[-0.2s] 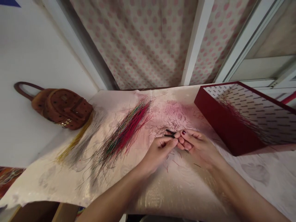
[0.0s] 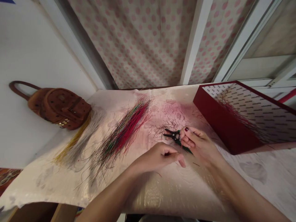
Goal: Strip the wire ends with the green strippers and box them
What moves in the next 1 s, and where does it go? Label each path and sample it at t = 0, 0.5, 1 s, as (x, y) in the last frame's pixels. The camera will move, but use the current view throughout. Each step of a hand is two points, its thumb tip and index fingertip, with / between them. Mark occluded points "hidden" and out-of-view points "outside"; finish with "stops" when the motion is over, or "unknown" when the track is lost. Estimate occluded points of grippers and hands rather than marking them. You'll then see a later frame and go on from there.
thin red wire: (181, 147) (171, 172) (159, 136)
left hand: (186, 157)/(186, 169) (175, 137)/(178, 139) (137, 115)/(137, 117)
right hand: (185, 127)/(183, 138) (171, 143)/(176, 151) (173, 145)/(175, 150)

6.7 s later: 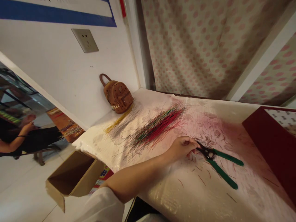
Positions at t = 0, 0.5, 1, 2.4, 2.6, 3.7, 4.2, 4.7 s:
green-handled wire strippers: (214, 157) (214, 157) (214, 157) (214, 157) (214, 157) (224, 149) (230, 144) (216, 143)
thin red wire: hidden hidden hidden hidden hidden hidden (178, 123) (195, 135)
left hand: (200, 146)/(200, 148) (199, 145)/(200, 148) (208, 144)/(209, 143) (185, 139)/(185, 143) (172, 130)/(174, 131) (173, 122)/(175, 120) (174, 124)/(176, 125) (199, 134)/(196, 143)

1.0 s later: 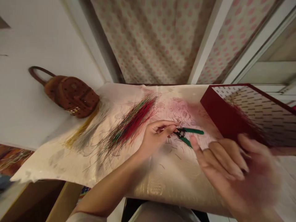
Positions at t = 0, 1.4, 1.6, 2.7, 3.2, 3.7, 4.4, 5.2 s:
green-handled wire strippers: (184, 133) (184, 133) (184, 133) (190, 126) (193, 122) (183, 124) (187, 130) (174, 120)
thin red wire: hidden hidden hidden hidden (152, 113) (167, 121) (181, 129) (167, 121)
left hand: (176, 127)/(178, 126) (160, 127)/(161, 131) (148, 122)/(150, 121) (147, 113)/(149, 111) (148, 115)/(150, 116) (170, 120)/(169, 128) (182, 131)/(171, 139) (169, 120)/(161, 130)
right hand: (253, 143)/(247, 167) (187, 133)/(182, 129) (192, 133)/(188, 128) unknown

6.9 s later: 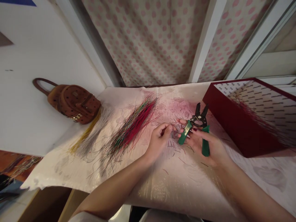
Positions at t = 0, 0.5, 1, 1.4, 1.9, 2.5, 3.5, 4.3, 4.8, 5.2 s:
green-handled wire strippers: (197, 125) (195, 126) (186, 132) (179, 136) (178, 138) (178, 138) (181, 137) stops
thin red wire: (171, 125) (167, 123) (163, 121) (163, 122) (164, 124) (165, 124) (167, 124) (167, 124) (162, 120) (160, 120)
left hand: (173, 126)/(174, 132) (169, 124)/(170, 130) (164, 122)/(163, 128) (166, 122)/(164, 128) (166, 125)/(164, 131) (166, 125)/(164, 132) (169, 126)/(167, 131) (166, 125)/(172, 127) (164, 120)/(164, 132) (163, 120)/(162, 131)
right hand: (191, 127)/(181, 118) (189, 129)/(180, 122) (181, 136)/(177, 133) (175, 143)/(171, 140) (173, 145)/(171, 142) (173, 146)/(172, 144) (178, 142)/(178, 144) (180, 141)/(179, 143) (179, 143)/(179, 145) (180, 142)/(180, 145)

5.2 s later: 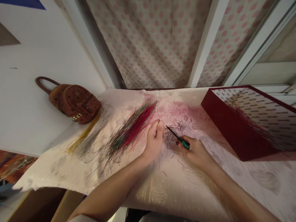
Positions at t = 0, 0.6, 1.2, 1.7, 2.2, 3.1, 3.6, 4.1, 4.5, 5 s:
green-handled wire strippers: (180, 139) (181, 138) (182, 138) (182, 139) (200, 128) (204, 123) (195, 127) (200, 125) (201, 125) (190, 131)
thin red wire: (161, 121) (160, 121) (161, 121) (160, 121) (159, 120) (174, 135) (168, 125) (176, 131) (173, 128) (165, 123)
left hand: (164, 121)/(162, 132) (164, 121)/(161, 132) (163, 121)/(161, 132) (163, 121)/(161, 132) (159, 118)/(158, 131) (177, 132)/(175, 143) (169, 125)/(174, 130) (178, 132)/(179, 143) (175, 128)/(178, 137) (166, 123)/(166, 130)
right hand: (180, 144)/(180, 147) (179, 144)/(181, 149) (181, 144)/(182, 147) (180, 144)/(184, 149) (194, 129)/(196, 132) (200, 123)/(197, 121) (191, 126)/(188, 126) (195, 125)/(190, 124) (196, 125)/(191, 123) (185, 133)/(180, 133)

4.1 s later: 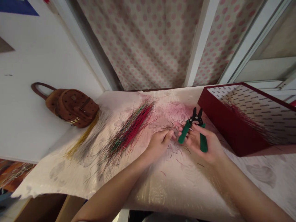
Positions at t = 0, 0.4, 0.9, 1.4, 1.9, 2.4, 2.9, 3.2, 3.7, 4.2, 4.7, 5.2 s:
green-handled wire strippers: (195, 124) (196, 124) (186, 130) (176, 139) (176, 139) (175, 139) (176, 139) (176, 138) (179, 136) (177, 138) stops
thin red wire: (172, 131) (170, 128) (161, 123) (161, 125) (163, 126) (163, 126) (164, 126) (165, 126) (162, 125) (162, 125) (159, 122) (157, 122)
left hand: (174, 132)/(176, 142) (171, 128)/(175, 136) (163, 123)/(163, 130) (163, 126)/(161, 133) (164, 127)/(162, 135) (165, 127)/(162, 136) (166, 127)/(163, 136) (166, 127)/(164, 135) (162, 126)/(160, 135) (164, 124)/(164, 134) (161, 121)/(159, 131) (160, 121)/(157, 131)
right hand: (190, 124)/(185, 123) (191, 124)/(186, 122) (181, 132)/(176, 133) (171, 142)/(170, 145) (171, 143)/(170, 146) (170, 143)/(171, 147) (170, 144)/(177, 151) (171, 144)/(178, 151) (177, 141)/(178, 144) (176, 143)/(176, 145) (175, 144)/(177, 147) (176, 143)/(180, 147)

